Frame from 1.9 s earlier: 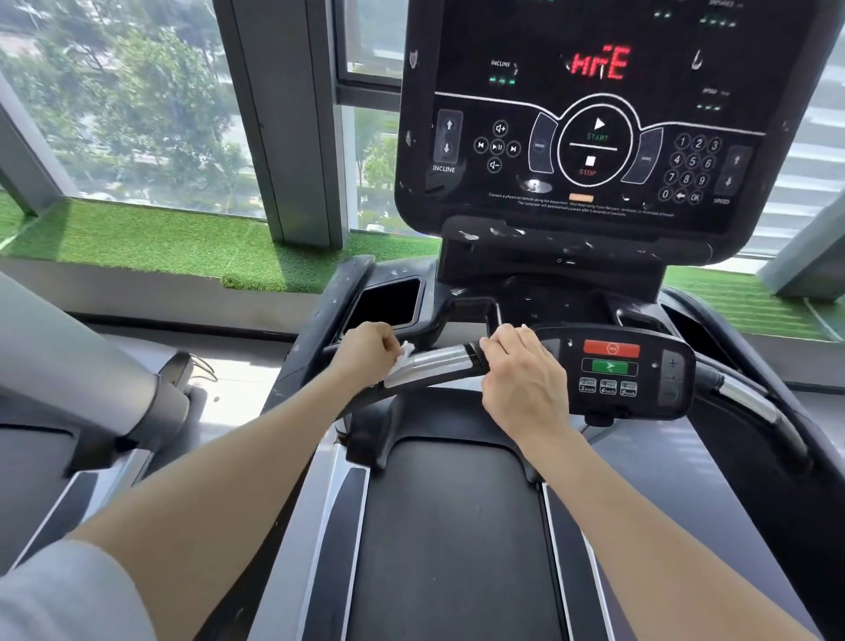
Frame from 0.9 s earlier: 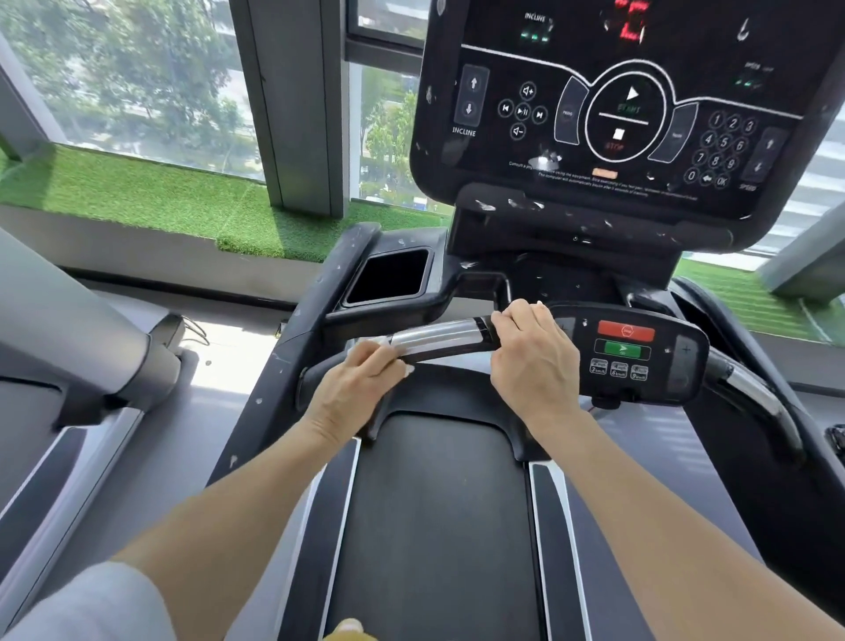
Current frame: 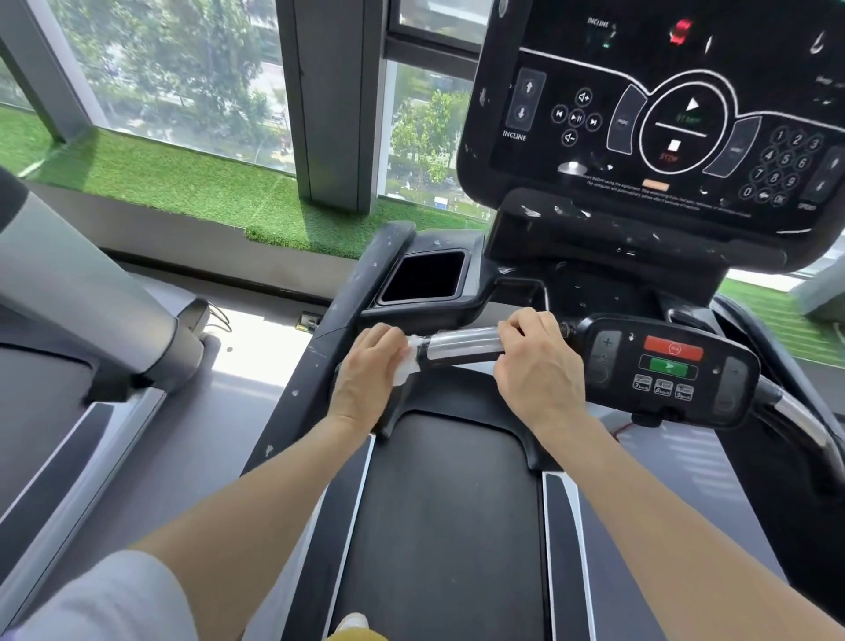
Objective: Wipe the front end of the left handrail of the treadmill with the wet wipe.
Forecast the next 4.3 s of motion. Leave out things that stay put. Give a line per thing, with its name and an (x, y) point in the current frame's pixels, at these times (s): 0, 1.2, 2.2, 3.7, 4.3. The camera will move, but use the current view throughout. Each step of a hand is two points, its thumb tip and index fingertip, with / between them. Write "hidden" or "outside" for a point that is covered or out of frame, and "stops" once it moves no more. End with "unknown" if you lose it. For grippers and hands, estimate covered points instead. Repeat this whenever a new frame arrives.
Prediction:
white wet wipe: (407, 361) (406, 369) (359, 385) (436, 341) (516, 321)
left hand: (404, 344)/(398, 357) (388, 368)/(395, 366) (344, 378)/(349, 366) (420, 333)/(425, 339) (406, 335)/(408, 337)
right hand: (512, 360)/(510, 345) (478, 378)/(466, 366) (472, 375)/(461, 365) (426, 358)/(423, 353) (542, 316)/(532, 319)

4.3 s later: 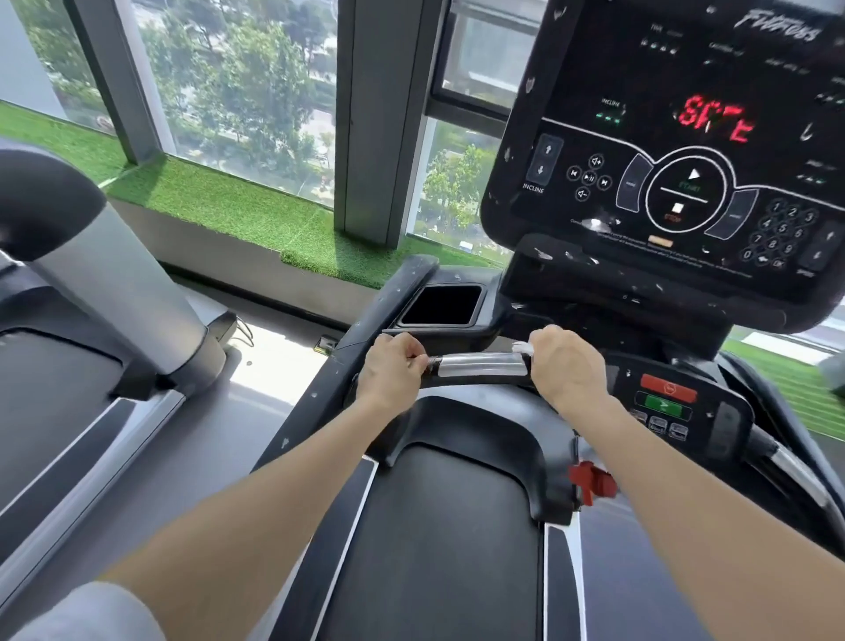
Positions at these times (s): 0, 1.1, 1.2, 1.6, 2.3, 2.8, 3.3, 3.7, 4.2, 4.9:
white wet wipe: (523, 349) (455, 353) (448, 362) (395, 377) (345, 420) (401, 388) (352, 404) (397, 413) (389, 423) (355, 391)
left hand: (421, 352)/(423, 354) (359, 368)/(362, 367) (353, 370)/(356, 368) (320, 378)/(322, 375) (310, 396)/(310, 389) (323, 399)/(323, 392) (312, 406)/(312, 391) (376, 407)/(371, 411) (375, 399)/(391, 409) (311, 409)/(313, 389)
right hand: (547, 346)/(538, 349) (469, 362)/(463, 360) (463, 377)/(455, 370) (416, 400)/(403, 382) (364, 434)/(354, 426) (408, 388)/(408, 370) (360, 408)/(349, 387) (398, 407)/(406, 396) (386, 429)/(389, 409) (361, 412)/(354, 407)

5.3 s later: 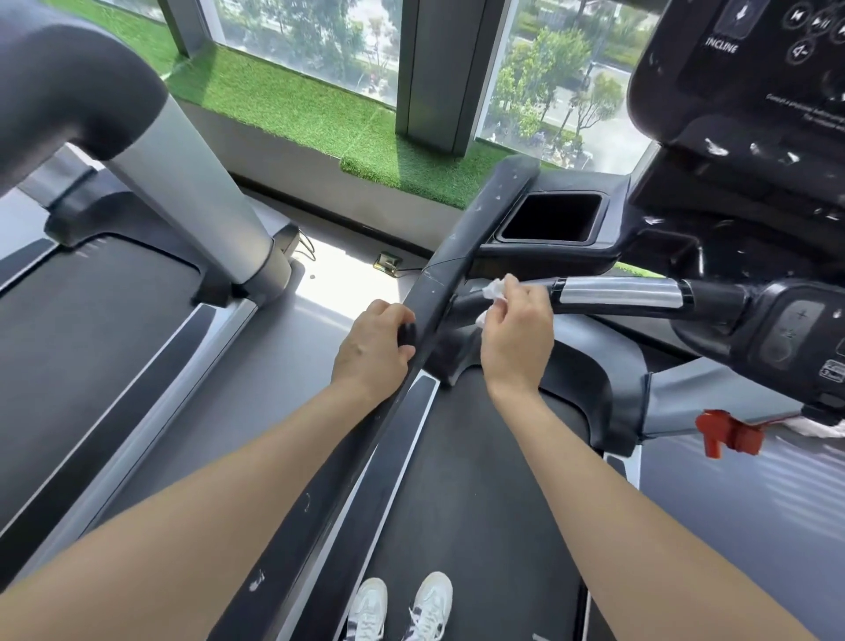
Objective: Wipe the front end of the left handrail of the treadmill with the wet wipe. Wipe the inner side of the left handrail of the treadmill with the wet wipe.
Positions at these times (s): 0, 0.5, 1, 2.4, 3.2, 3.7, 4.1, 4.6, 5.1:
white wet wipe: (492, 296) (453, 352) (449, 333) (593, 317) (686, 350) (601, 327) (497, 333) (468, 330) (440, 327)
left hand: (410, 343)/(412, 317) (410, 342)/(411, 317) (409, 343)/(412, 317) (446, 341)/(447, 314) (539, 341)/(550, 314) (451, 346)/(454, 318) (407, 355)/(406, 328) stops
right hand: (505, 302)/(504, 280) (468, 344)/(460, 336) (466, 332)/(466, 328) (584, 319)/(597, 318) (669, 372)/(690, 361) (596, 320)/(614, 320) (502, 334)/(505, 321) unknown

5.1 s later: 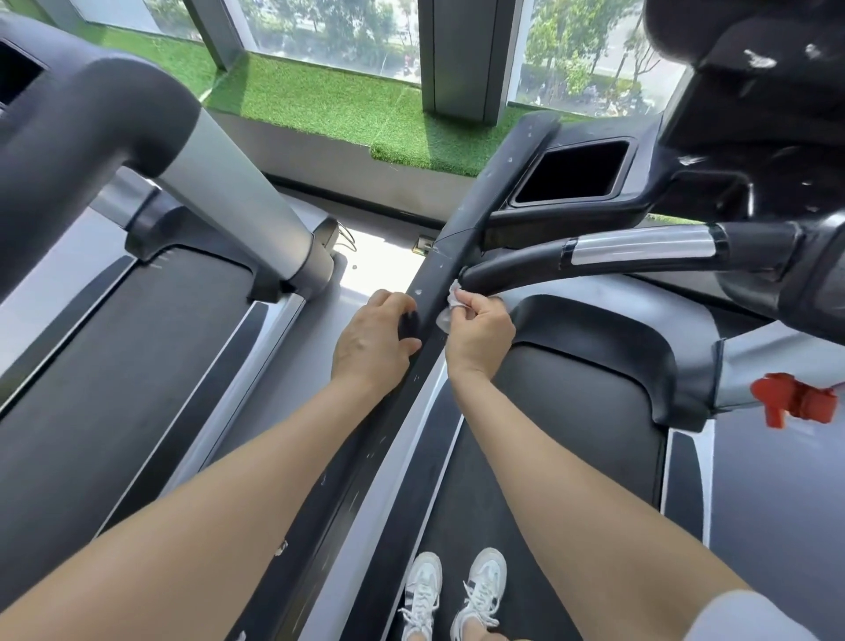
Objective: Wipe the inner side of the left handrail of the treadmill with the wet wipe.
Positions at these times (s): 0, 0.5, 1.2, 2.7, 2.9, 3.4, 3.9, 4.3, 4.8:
white wet wipe: (452, 303) (452, 321) (465, 362) (434, 350) (438, 337) (432, 352) (433, 353) (451, 330) (451, 329)
left hand: (415, 337)/(413, 310) (415, 334)/(412, 306) (411, 355)/(409, 317) stops
right hand: (457, 295)/(457, 289) (467, 315)/(462, 306) (481, 353)/(471, 344) (448, 333)/(435, 342) (451, 327)/(441, 325) (443, 342)/(433, 337) (445, 347)/(440, 334) (464, 332)/(460, 316) (463, 329)/(452, 321)

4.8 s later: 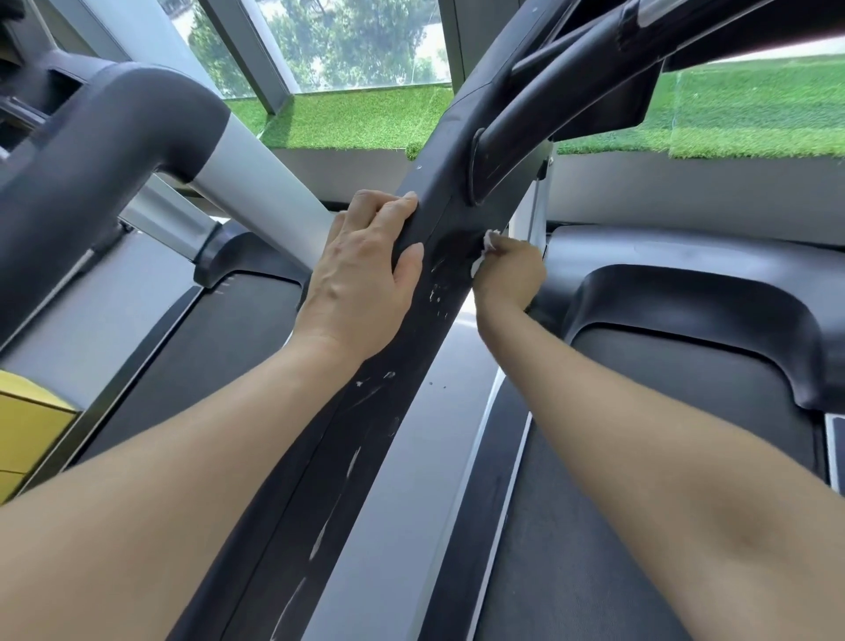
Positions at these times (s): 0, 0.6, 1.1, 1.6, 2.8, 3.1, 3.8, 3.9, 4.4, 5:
white wet wipe: (483, 252) (442, 265) (439, 245) (452, 264) (431, 314) (458, 309) (407, 351) (424, 334) (437, 341) (448, 310)
right hand: (498, 248)/(484, 244) (450, 257)/(439, 245) (451, 233)/(440, 209) (464, 251)/(449, 246) (444, 305)/(432, 295) (470, 295)/(465, 301) (418, 335)/(408, 348) (431, 315)/(423, 335) (453, 332)/(448, 344) (461, 295)/(451, 316)

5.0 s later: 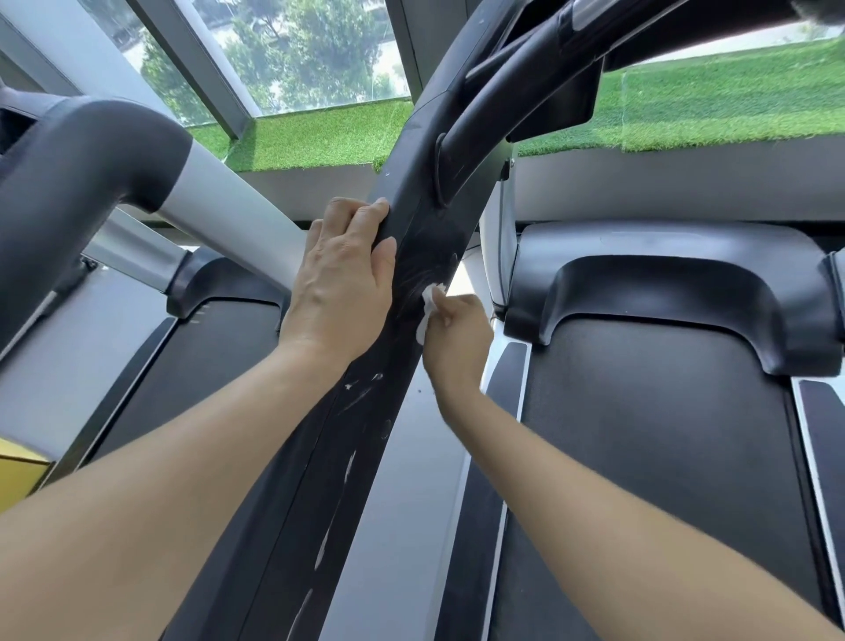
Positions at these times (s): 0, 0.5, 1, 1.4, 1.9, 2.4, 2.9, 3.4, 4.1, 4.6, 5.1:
white wet wipe: (428, 311) (450, 247) (400, 317) (420, 247) (425, 230) (380, 401) (439, 327) (461, 291) (472, 237) (434, 255) (392, 357)
left hand: (387, 235)/(381, 196) (386, 235)/(380, 196) (386, 235)/(381, 198) (385, 233)/(380, 196) (383, 227)/(383, 194) (346, 309)/(352, 260) stops
right hand: (439, 294)/(431, 316) (459, 244)/(446, 245) (411, 332)/(399, 296) (430, 256)/(419, 226) (428, 240)/(421, 206) (390, 398)/(376, 374) (444, 349)/(454, 337) (483, 293)/(478, 314) (492, 236)/(477, 240) (446, 280)/(442, 241) (400, 382)/(395, 340)

